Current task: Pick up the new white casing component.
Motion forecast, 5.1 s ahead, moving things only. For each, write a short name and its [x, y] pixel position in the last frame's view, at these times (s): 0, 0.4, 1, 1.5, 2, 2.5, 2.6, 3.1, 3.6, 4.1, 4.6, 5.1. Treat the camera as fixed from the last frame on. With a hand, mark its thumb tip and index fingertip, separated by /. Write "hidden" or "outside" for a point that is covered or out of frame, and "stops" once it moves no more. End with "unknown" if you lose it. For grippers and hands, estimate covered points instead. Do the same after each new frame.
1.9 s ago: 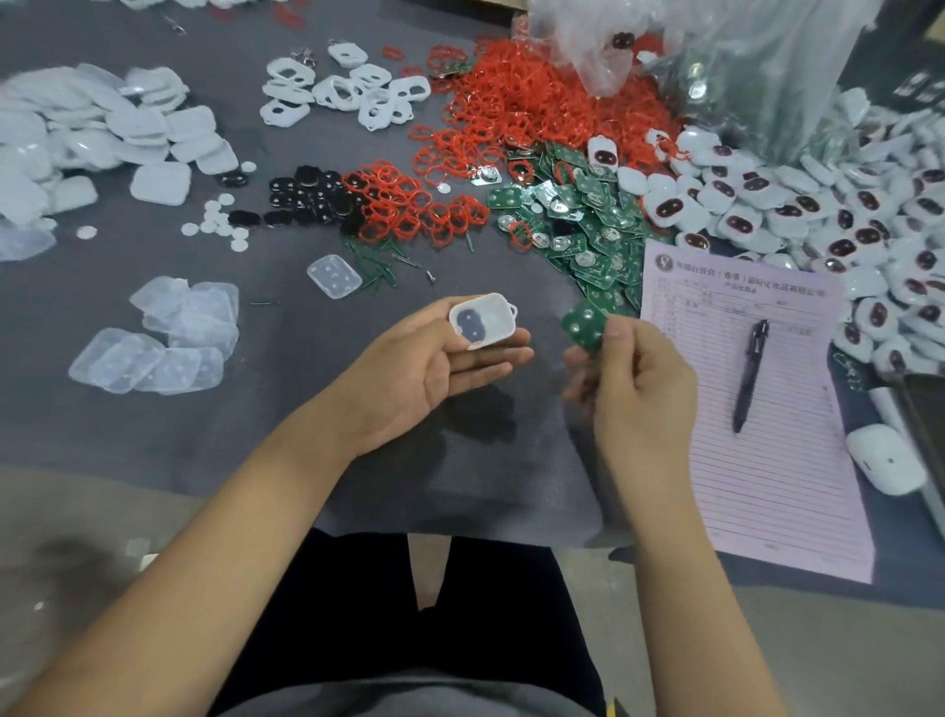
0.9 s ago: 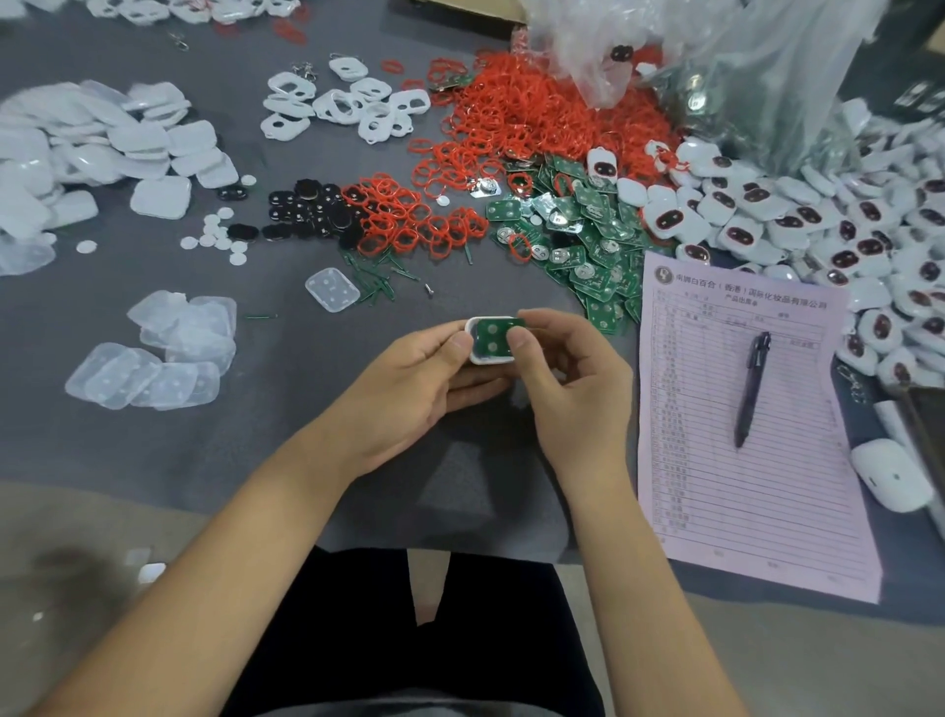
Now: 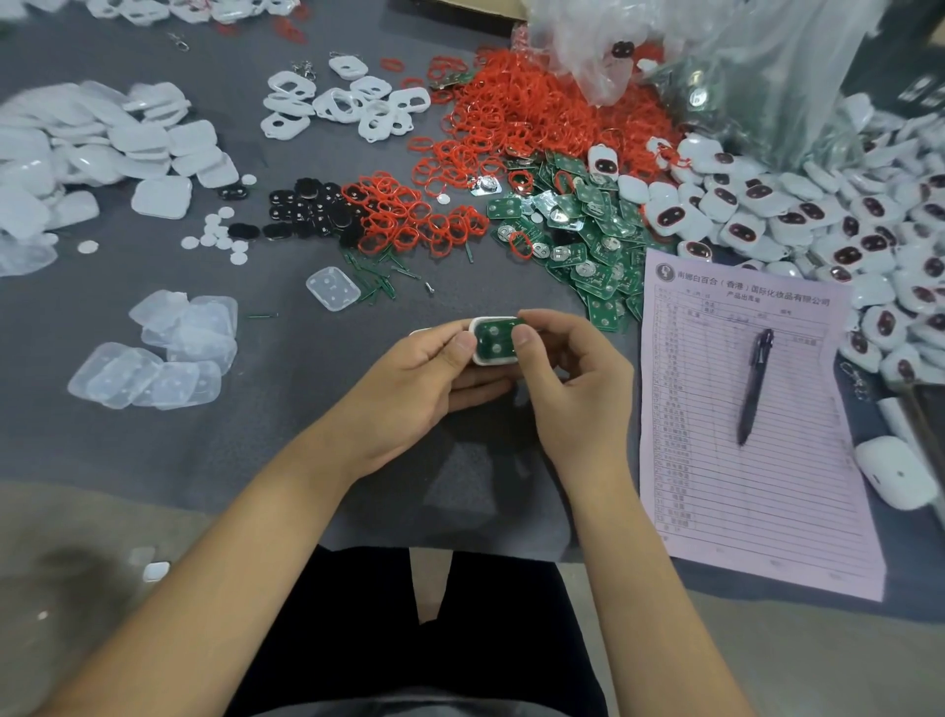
green circuit board: [496, 339] [495, 341] [496, 340] [495, 341] [522, 326] [504, 334] [503, 335] [566, 332] [534, 330] [499, 344] stops
right hand: [526, 332]/[523, 320] [518, 333]/[521, 321] [517, 333]/[516, 321] [514, 332]/[520, 319] [546, 324]/[538, 328] [522, 340]/[527, 312] [517, 341]/[523, 318] [577, 339]/[588, 287] [540, 335]/[552, 308] [502, 345]/[519, 317] [503, 343]/[532, 321] [517, 340]/[510, 329]

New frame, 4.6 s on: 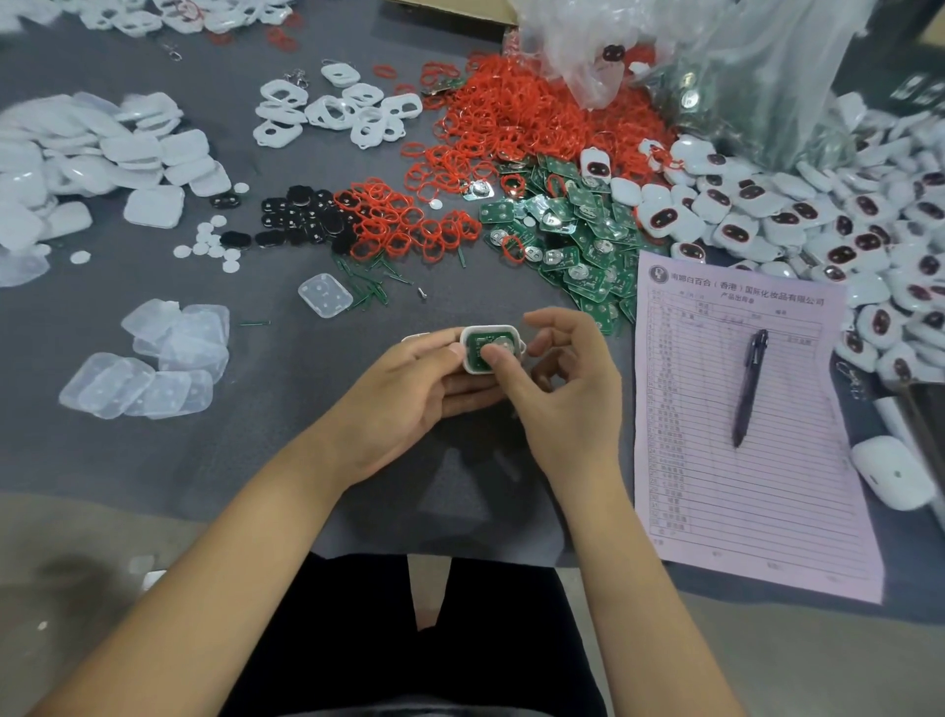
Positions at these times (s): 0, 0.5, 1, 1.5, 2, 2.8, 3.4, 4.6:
left hand: [463, 348]/[506, 337] [463, 350]/[506, 338] [474, 365]/[503, 341] [470, 365]/[506, 344] [477, 373]/[509, 348] [474, 354]/[510, 341] [479, 364]/[509, 338] [465, 354]/[495, 337]
right hand: [495, 348]/[523, 325] [509, 344]/[502, 333] [516, 349]/[499, 328] [504, 351]/[494, 329] [501, 360]/[495, 338] [506, 361]/[496, 337] [510, 357]/[504, 326] [497, 343]/[486, 335]

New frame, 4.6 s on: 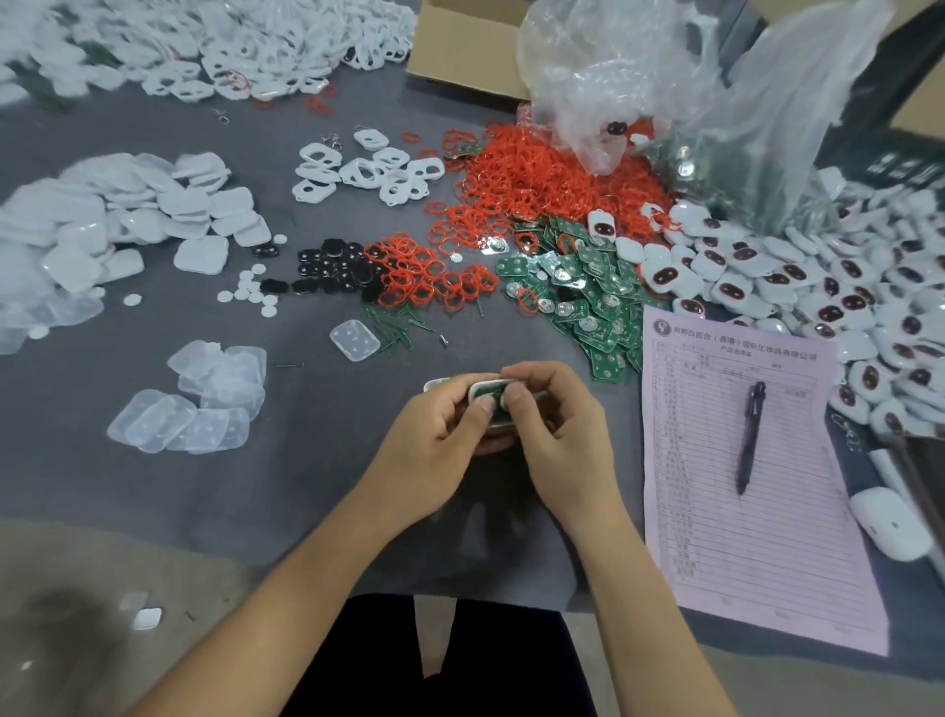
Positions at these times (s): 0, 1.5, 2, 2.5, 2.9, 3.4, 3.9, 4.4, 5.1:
white casing with keyring loop: [495, 404] [403, 366] [418, 370] [423, 377] [420, 377] [407, 371] [399, 371] [476, 352] [472, 365]
green circuit board: [495, 404] [403, 366] [416, 370] [420, 377] [419, 374] [407, 371] [397, 372] [476, 353] [475, 366]
white casing lid: [437, 384] [482, 384] [486, 344] [484, 356] [482, 353] [502, 360] [506, 362] [543, 353] [548, 356]
left hand: [486, 399]/[515, 385] [419, 361]/[425, 354] [427, 370]/[439, 356] [409, 392]/[444, 363] [416, 380]/[440, 363] [420, 371]/[424, 359] [408, 368]/[423, 357] [479, 344]/[489, 323] [468, 361]/[475, 337]
right hand: [515, 389]/[506, 382] [479, 382]/[470, 383] [451, 381]/[444, 340] [441, 386]/[438, 360] [448, 373]/[441, 355] [503, 352]/[493, 358] [512, 354]/[494, 344] [543, 349]/[531, 342] [550, 360]/[539, 331]

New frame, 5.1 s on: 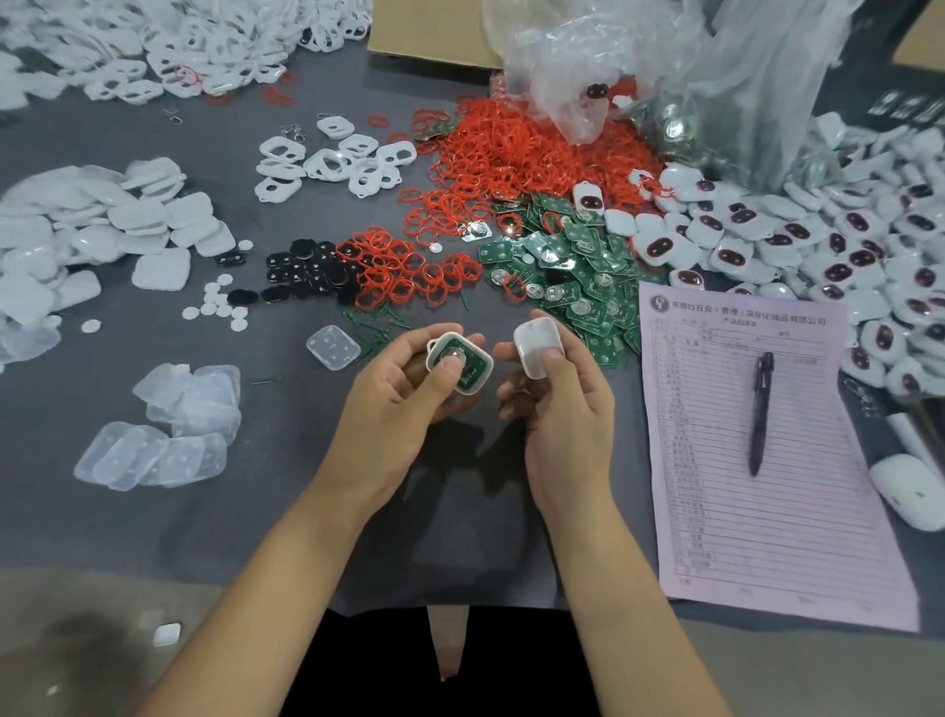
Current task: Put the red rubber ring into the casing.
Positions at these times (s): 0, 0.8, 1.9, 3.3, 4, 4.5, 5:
white casing with keyring loop: [459, 364] [462, 362] [447, 354] [497, 357] [501, 357] [492, 359] [495, 346]
green circuit board: [462, 365] [464, 364] [443, 356] hidden hidden hidden hidden
white casing lid: [539, 347] [551, 335] [469, 358] [499, 352] [501, 351] [493, 355] [496, 340]
left hand: [454, 361]/[460, 333] [440, 348]/[462, 330] [415, 345]/[461, 330] [484, 344]/[495, 342] [495, 353]/[498, 323] [486, 372]/[493, 340] [491, 358]/[492, 317]
right hand: [541, 352]/[527, 322] [568, 334]/[540, 313] [467, 382]/[482, 328] [517, 344]/[507, 347] [521, 357]/[508, 333] [511, 363]/[500, 343] [517, 357]/[507, 330]

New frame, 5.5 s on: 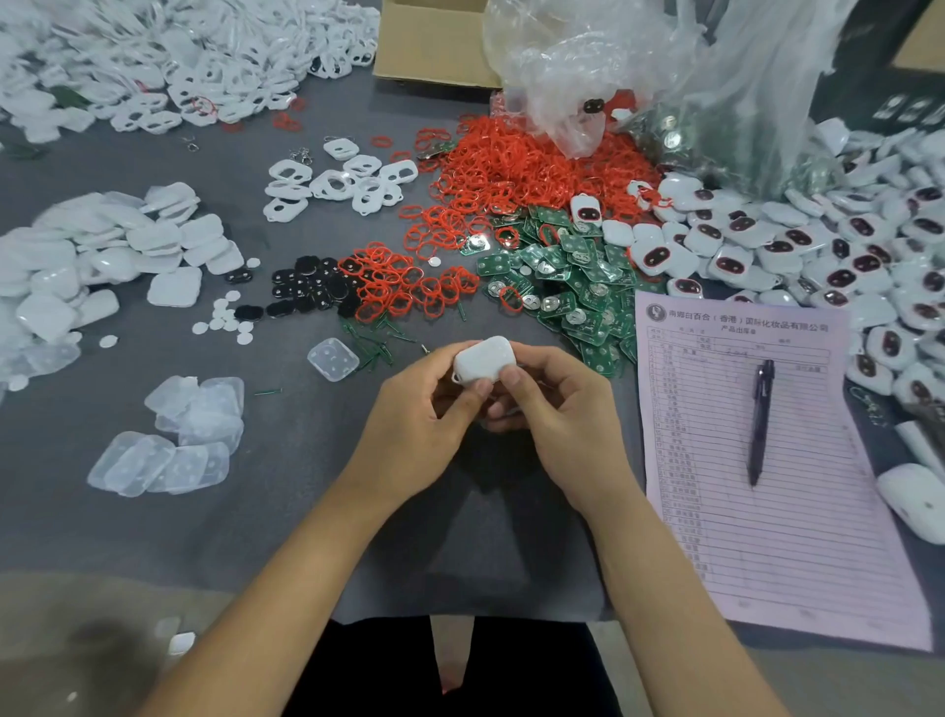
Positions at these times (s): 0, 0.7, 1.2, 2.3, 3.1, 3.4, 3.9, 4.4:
white casing lid: [484, 361] [484, 361] [503, 374] hidden hidden hidden hidden hidden
left hand: [483, 382]/[485, 348] [483, 381]/[487, 338] [476, 373]/[486, 359] [471, 364]/[480, 347] [461, 353]/[479, 352] [469, 360]/[478, 354] [473, 361]/[485, 355] [481, 385]/[487, 367]
right hand: [508, 373]/[497, 351] [509, 370]/[501, 350] [515, 368]/[507, 344] [499, 366]/[488, 354] [503, 360]/[484, 358] [504, 369]/[496, 365] [509, 365]/[502, 368] [501, 384]/[498, 377]

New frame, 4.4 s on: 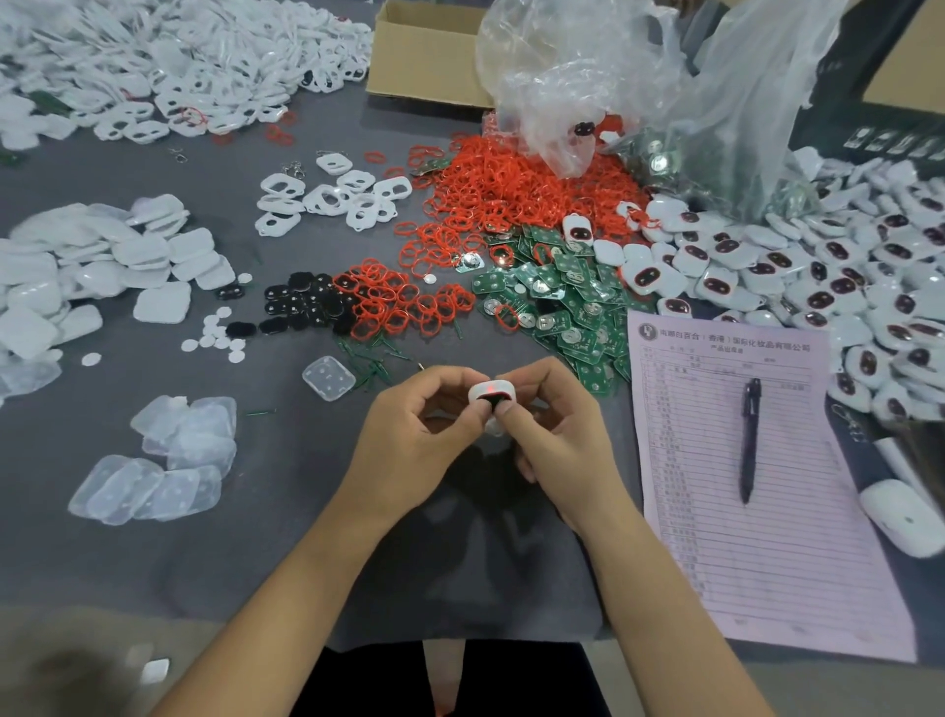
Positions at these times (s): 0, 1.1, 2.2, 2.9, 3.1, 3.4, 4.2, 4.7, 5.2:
left hand: [480, 405]/[487, 387] [479, 387]/[485, 382] [472, 384]/[482, 366] [469, 401]/[480, 387] [472, 396]/[482, 380] [471, 393]/[484, 375] [475, 398]/[480, 376] [473, 389]/[482, 376] [468, 395]/[478, 380]
right hand: [501, 404]/[498, 397] [504, 388]/[492, 380] [499, 392]/[493, 395] [495, 398]/[489, 393] [499, 394]/[495, 391] [495, 396]/[492, 385] [505, 393]/[497, 376] [516, 383]/[496, 377] [506, 400]/[498, 383]

